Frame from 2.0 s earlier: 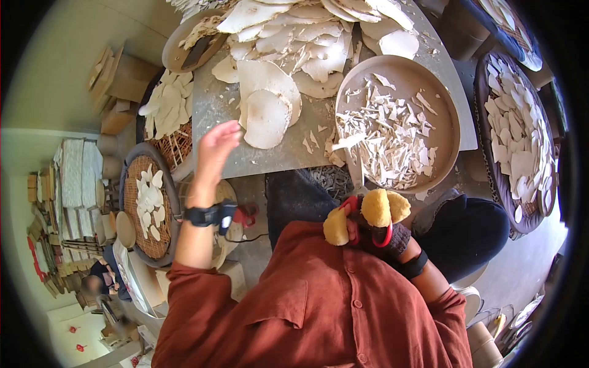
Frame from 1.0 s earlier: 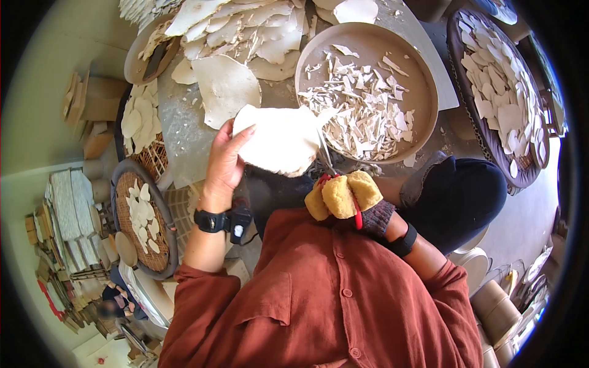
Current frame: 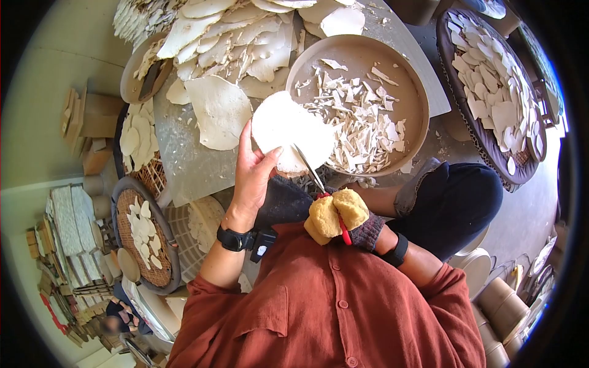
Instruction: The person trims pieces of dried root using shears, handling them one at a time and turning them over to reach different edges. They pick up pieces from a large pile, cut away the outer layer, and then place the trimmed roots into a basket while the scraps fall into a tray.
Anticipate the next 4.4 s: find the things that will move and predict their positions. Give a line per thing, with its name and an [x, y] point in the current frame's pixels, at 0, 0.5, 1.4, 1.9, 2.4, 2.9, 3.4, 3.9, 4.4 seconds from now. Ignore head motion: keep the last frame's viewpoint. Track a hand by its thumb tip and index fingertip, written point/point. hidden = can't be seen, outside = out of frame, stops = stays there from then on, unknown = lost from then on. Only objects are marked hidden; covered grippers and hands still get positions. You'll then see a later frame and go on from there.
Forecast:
red shears with yellow padded handles: [326, 195] [326, 194] [322, 193] [330, 189] [333, 178] [331, 185] [324, 187] [323, 189] [319, 190]
smaller oval white root slice: [290, 133] [298, 140] [279, 143] [283, 145] [278, 149] [280, 168] [274, 154] stops
left hand: [280, 151]/[259, 122] [287, 155]/[266, 125] [260, 141]/[265, 146] [279, 137]/[283, 139] [271, 180]/[265, 165] [269, 196]/[257, 174] [254, 164]/[243, 150] [252, 160]/[241, 145] [257, 155]/[236, 147]
right hand: [324, 224]/[314, 211] [324, 211]/[315, 210] [325, 217]/[314, 204] [330, 209]/[322, 207] [329, 198]/[318, 188] [324, 208]/[319, 194] [318, 209]/[312, 204] [320, 210]/[316, 203] [316, 213]/[312, 203]

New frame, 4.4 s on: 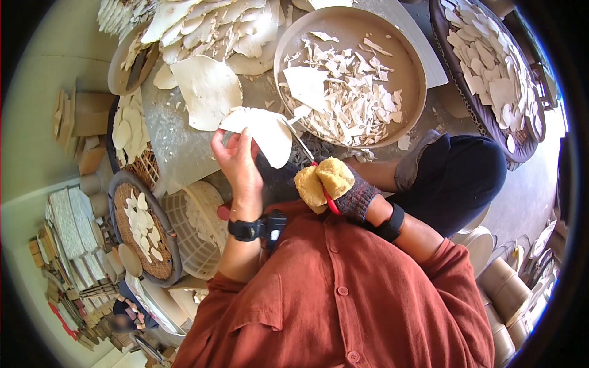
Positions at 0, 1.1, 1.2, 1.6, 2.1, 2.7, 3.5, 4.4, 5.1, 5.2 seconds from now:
red shears with yellow padded handles: [315, 165] [314, 159] [315, 154] [322, 159] [315, 158] [323, 153] [316, 166] [328, 171] [319, 200] [320, 201]
smaller oval white root slice: [264, 131] [275, 133] [286, 139] [283, 141] [277, 148] [264, 145] [277, 163] hidden hidden hidden
fan-shaped white root offcut: [306, 86] [306, 86] [306, 86] [306, 86] [306, 86] [306, 86] [306, 86] hidden [313, 82] [304, 73]
left hand: [247, 131]/[225, 125] [275, 138]/[252, 111] [278, 142]/[257, 112] [280, 149]/[264, 115] [270, 157]/[256, 123] [245, 151]/[227, 125] [267, 151]/[265, 133] [467, 105]/[471, 86] [313, 92]/[297, 76] [319, 96]/[302, 81]
right hand: [313, 189]/[308, 179] [308, 178]/[303, 177] [310, 178]/[308, 172] [317, 179]/[312, 169] [311, 183]/[308, 178] [319, 183]/[317, 171] [311, 184]/[304, 183] [320, 189]/[319, 180] [315, 219]/[310, 201] [316, 219]/[311, 203]

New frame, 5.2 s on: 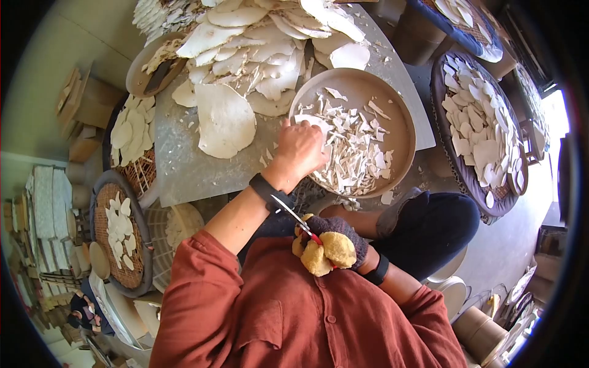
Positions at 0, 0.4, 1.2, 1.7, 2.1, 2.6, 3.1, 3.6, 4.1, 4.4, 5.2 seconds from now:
red shears with yellow padded handles: [313, 236] [313, 233] [304, 210] [304, 217] [320, 219] [320, 212] [325, 209] [323, 211] [332, 195] [344, 197] [330, 200]
large broad white root slice: [224, 120] [224, 120] [224, 120] [224, 120] [227, 116] [219, 114] [244, 145] [250, 145] [259, 167] [274, 195] [247, 132]
fan-shaped white root offcut: [313, 124] [291, 114] hidden hidden hidden hidden hidden hidden hidden hidden hidden
left hand: [324, 147]/[312, 131] [265, 119]/[276, 120] [169, 324]/[170, 317] [191, 201]/[194, 192] [218, 131]/[202, 122] [195, 112]/[197, 106] [225, 173]/[229, 162] [231, 156]/[230, 149] [246, 199]/[240, 178] [232, 194]/[231, 175] [227, 158]/[223, 142]
right hand: [308, 251]/[305, 237] [310, 245]/[306, 236] [307, 223]/[304, 209] [299, 246]/[293, 234] [315, 228]/[307, 218] [315, 228]/[309, 215] [319, 225]/[314, 211] [321, 221]/[314, 212] [316, 217]/[313, 196] [319, 225]/[321, 196] [333, 208]/[321, 208]

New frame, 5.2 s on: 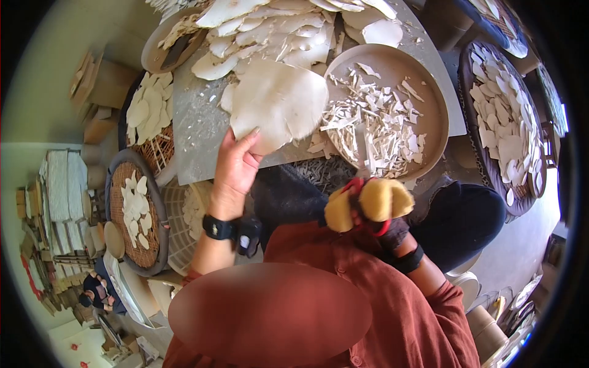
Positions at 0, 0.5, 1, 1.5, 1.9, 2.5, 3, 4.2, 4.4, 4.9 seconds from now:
red shears with yellow padded handles: [364, 182] [345, 189] [348, 190] [346, 189] [346, 189] [350, 193] [347, 194] [359, 187] [356, 187] [355, 183]
large broad white root slice: [277, 104] [314, 116] [323, 118] [330, 125] [334, 126] [289, 81] [303, 121] [327, 130] [310, 130] [299, 99]
left hand: [255, 132]/[250, 114] [302, 147]/[279, 123] [306, 145]/[278, 115] [310, 153]/[287, 118] [314, 153]/[291, 118] [263, 107]/[264, 93] [274, 117]/[274, 127] [307, 119]/[309, 127] [303, 108]/[307, 103] [297, 116]/[286, 92]
right hand: [368, 191]/[354, 190] [337, 215]/[328, 201] [343, 220]/[333, 203] [338, 216]/[334, 205] [342, 211]/[335, 200] [345, 213]/[338, 205] [344, 226]/[337, 207] [356, 206]/[347, 203] [347, 214]/[344, 201] [349, 204]/[344, 198]

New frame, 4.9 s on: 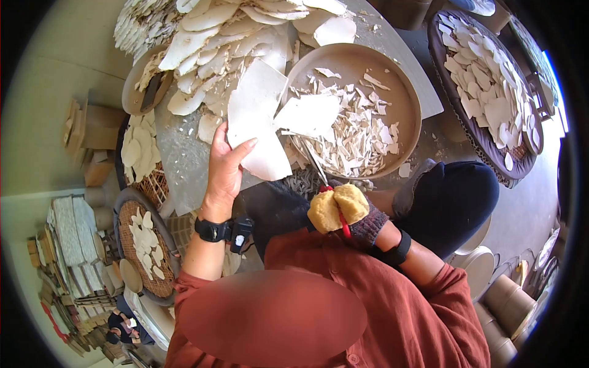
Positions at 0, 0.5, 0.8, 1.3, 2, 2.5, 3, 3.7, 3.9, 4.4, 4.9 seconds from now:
red shears with yellow padded handles: [329, 189] [328, 193] [350, 186] [364, 180] [350, 175] [366, 189] [340, 187] [330, 190] [331, 188] [334, 185] [334, 184]
large broad white root slice: [256, 122] [279, 136] [278, 149] [311, 192] [296, 182] [244, 150] [251, 142] [261, 135] [267, 135] [273, 136] [286, 143]
left hand: [254, 140]/[243, 119] [279, 158]/[263, 134] [268, 169]/[259, 136] [271, 211]/[284, 173] [322, 220]/[311, 191] [271, 170]/[263, 152] [279, 151]/[269, 138] [287, 151]/[273, 138] [294, 154]/[280, 140] [297, 160]/[285, 143] [303, 165]/[283, 147]
right hand: [326, 210]/[321, 205] [323, 217]/[318, 208] [350, 213]/[342, 198] [366, 210]/[349, 194] [343, 193]/[331, 179] [359, 223]/[345, 216] [336, 214]/[324, 197] [322, 213]/[317, 205] [325, 206]/[320, 200] [327, 208]/[323, 197] [321, 215]/[322, 195]

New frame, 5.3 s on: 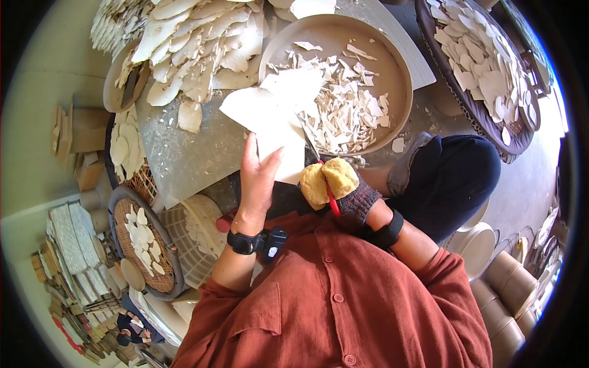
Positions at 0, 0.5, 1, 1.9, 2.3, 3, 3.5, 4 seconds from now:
large broad white root slice: [270, 129] [274, 137] [267, 142] [268, 149] [273, 153] [274, 164] [270, 174] [265, 166]
left hand: [282, 148]/[270, 128] [281, 159]/[271, 135] [272, 167]/[259, 137] [272, 175]/[256, 147] [273, 184]/[262, 152] [268, 195]/[268, 161] [257, 203]/[269, 171] [231, 185]/[228, 151]

